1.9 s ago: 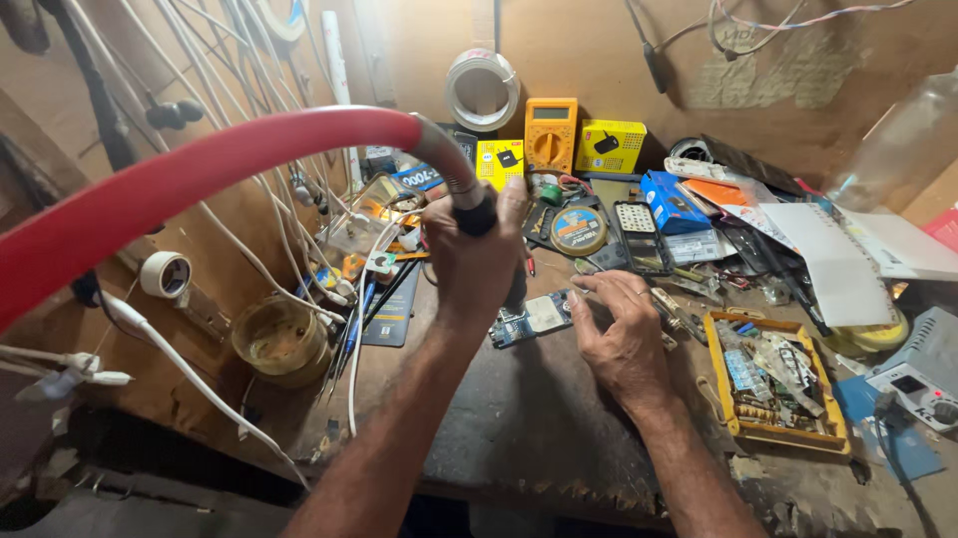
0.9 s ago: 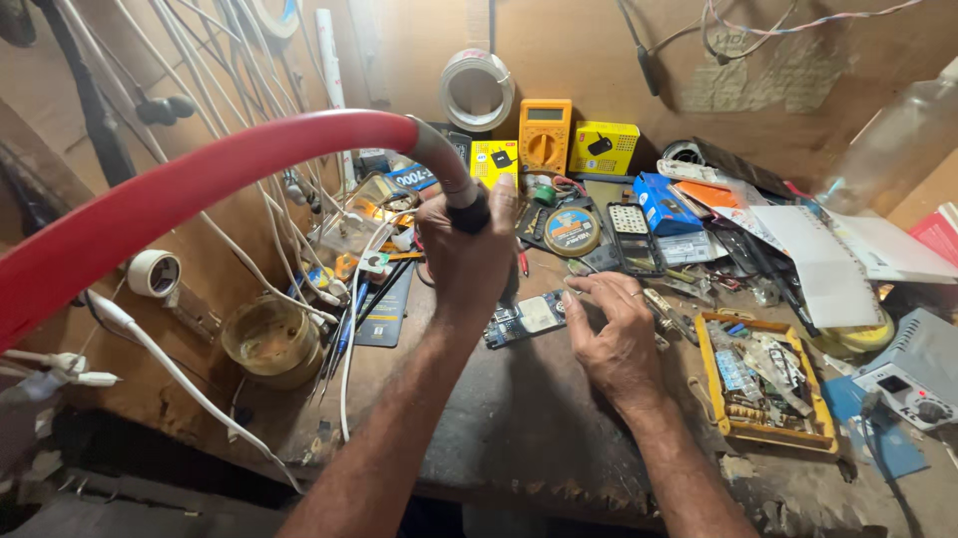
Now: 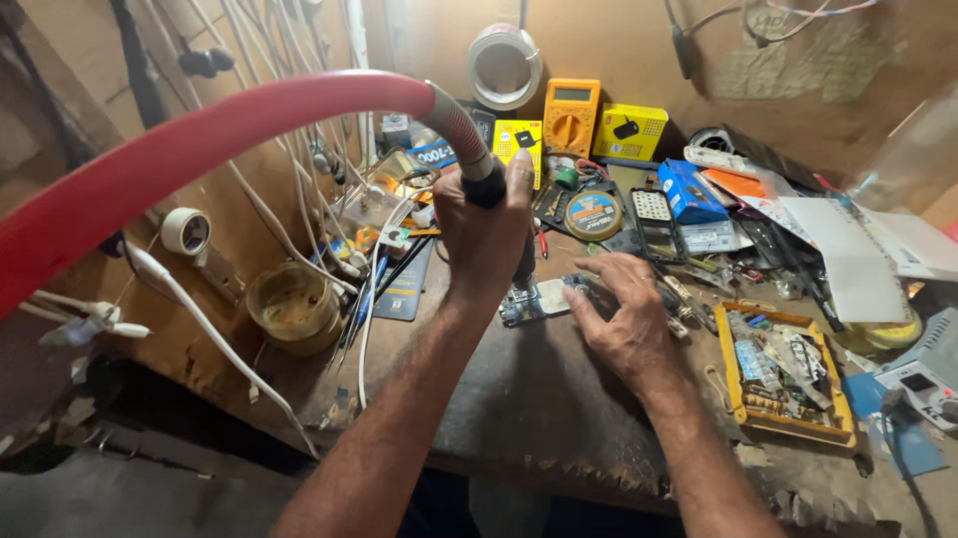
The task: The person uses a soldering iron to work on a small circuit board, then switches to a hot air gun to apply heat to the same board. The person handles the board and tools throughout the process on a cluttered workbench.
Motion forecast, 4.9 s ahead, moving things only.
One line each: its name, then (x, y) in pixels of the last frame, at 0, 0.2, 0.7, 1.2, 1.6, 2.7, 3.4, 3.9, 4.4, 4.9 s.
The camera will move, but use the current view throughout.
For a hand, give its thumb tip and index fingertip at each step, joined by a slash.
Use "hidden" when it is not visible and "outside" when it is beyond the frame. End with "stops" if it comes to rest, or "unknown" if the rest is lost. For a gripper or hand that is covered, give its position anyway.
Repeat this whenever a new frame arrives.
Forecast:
hot air gun with red hose: (484, 185) (475, 184) (463, 187) (486, 147) (490, 153) (494, 149) (507, 154) (485, 159) (486, 158) (497, 163)
left hand: (524, 155)/(515, 202) (517, 154)/(512, 200) (510, 151)/(502, 189) (528, 117)/(527, 161) (528, 130)/(530, 170) (534, 126)/(533, 172) (539, 130)/(537, 171) (526, 134)/(527, 174) (522, 134)/(526, 177) (531, 136)/(532, 181)
right hand: (568, 294)/(579, 263) (549, 312)/(565, 270) (553, 304)/(565, 275) (557, 311)/(566, 277) (561, 312)/(563, 275) (557, 307)/(560, 267) (563, 301)/(565, 262) (565, 300)/(570, 262) stops

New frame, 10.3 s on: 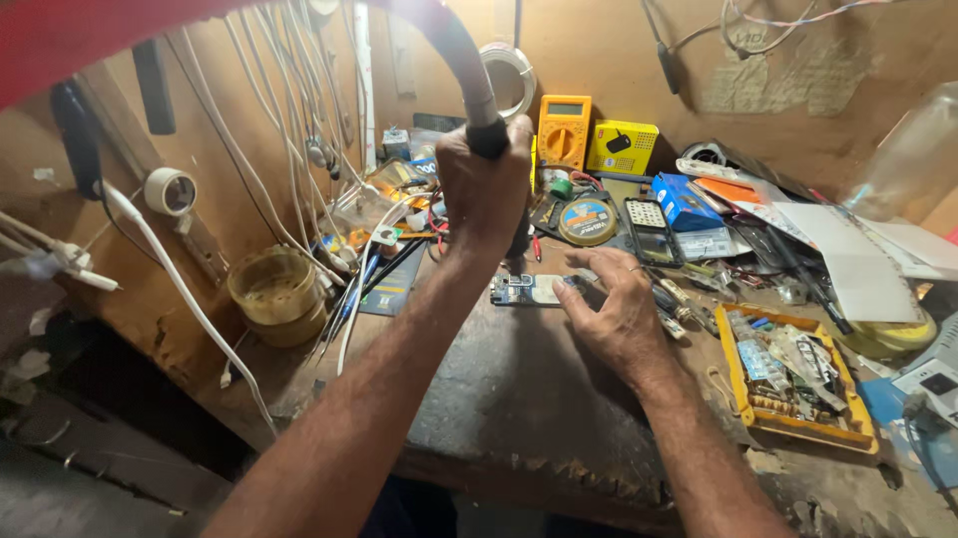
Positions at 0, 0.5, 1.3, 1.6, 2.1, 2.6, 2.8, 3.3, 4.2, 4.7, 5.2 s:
hot air gun with red hose: (486, 138) (488, 134) (484, 135) (488, 136) (484, 140) (480, 137) (486, 142) (487, 147) (498, 146) (504, 146) (493, 145)

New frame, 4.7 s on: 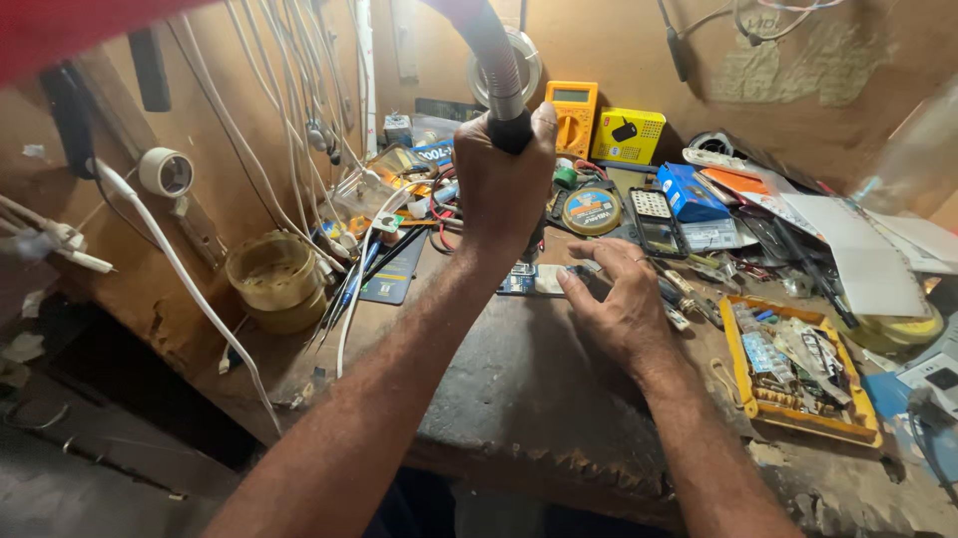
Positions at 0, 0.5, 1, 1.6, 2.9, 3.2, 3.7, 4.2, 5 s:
hot air gun with red hose: (510, 131) (499, 130) (496, 134) (496, 135) (486, 127) (487, 129) (500, 130) (499, 132) (490, 138)
left hand: (548, 107)/(545, 146) (539, 104)/(541, 144) (538, 108)/(538, 148) (537, 106)/(535, 146) (521, 104)/(523, 142) (529, 103)/(531, 148) (541, 105)/(541, 150) (540, 106)/(541, 149) (531, 110)/(531, 156)

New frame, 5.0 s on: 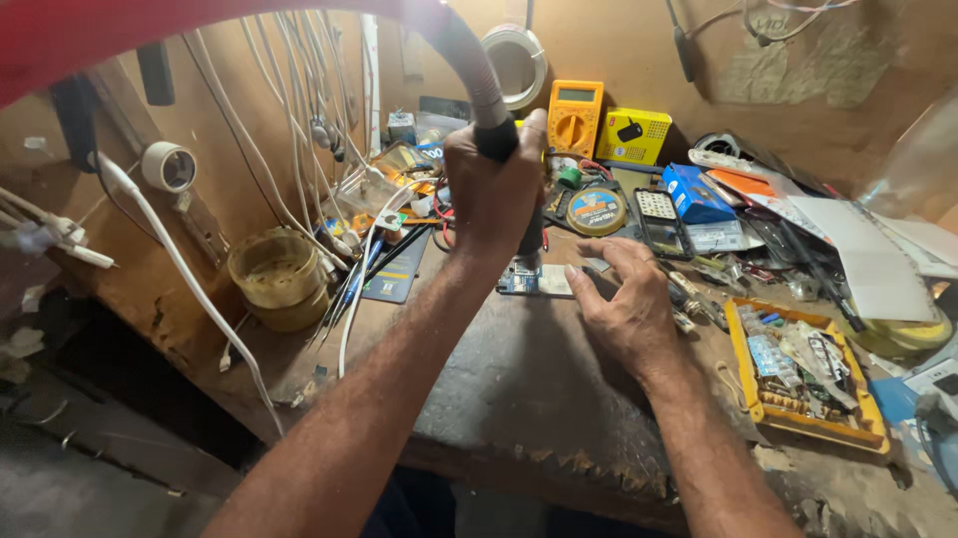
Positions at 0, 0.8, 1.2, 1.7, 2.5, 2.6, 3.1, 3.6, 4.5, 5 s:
right hand: (571, 272)/(585, 248) (572, 272)/(584, 248) (571, 272)/(585, 249) (572, 273)/(584, 249) (573, 273)/(585, 249) (574, 273)/(585, 249) (572, 273)/(586, 249) (571, 274)/(583, 249) (601, 273)/(586, 246) (598, 273)/(585, 250)

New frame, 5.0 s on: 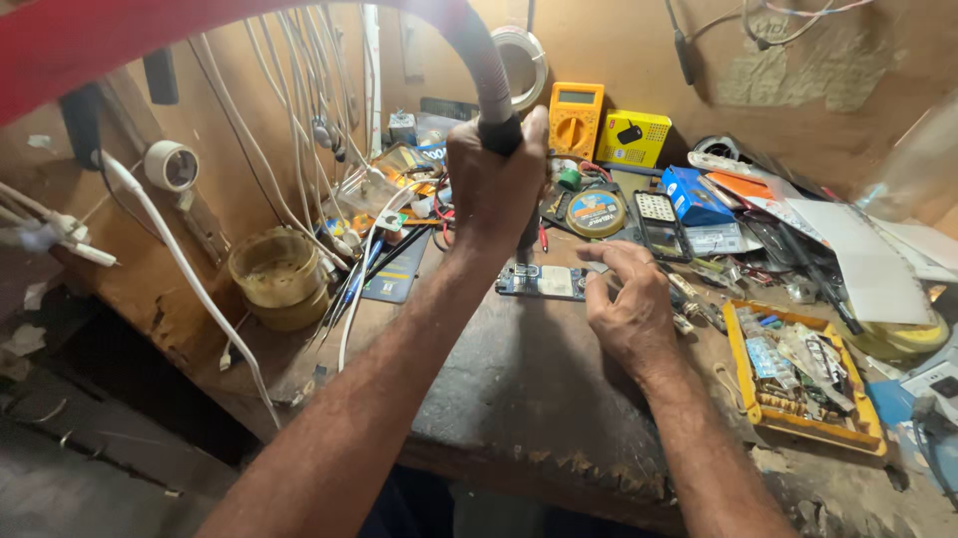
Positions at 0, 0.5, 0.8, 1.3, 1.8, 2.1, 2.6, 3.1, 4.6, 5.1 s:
left hand: (549, 113)/(548, 156) (549, 116)/(547, 160) (555, 117)/(551, 162) (555, 118)/(550, 165) (556, 117)/(551, 163) (558, 121)/(554, 163) (554, 117)/(550, 162) (553, 115)/(551, 159) (547, 111)/(544, 149) (533, 117)/(529, 158)

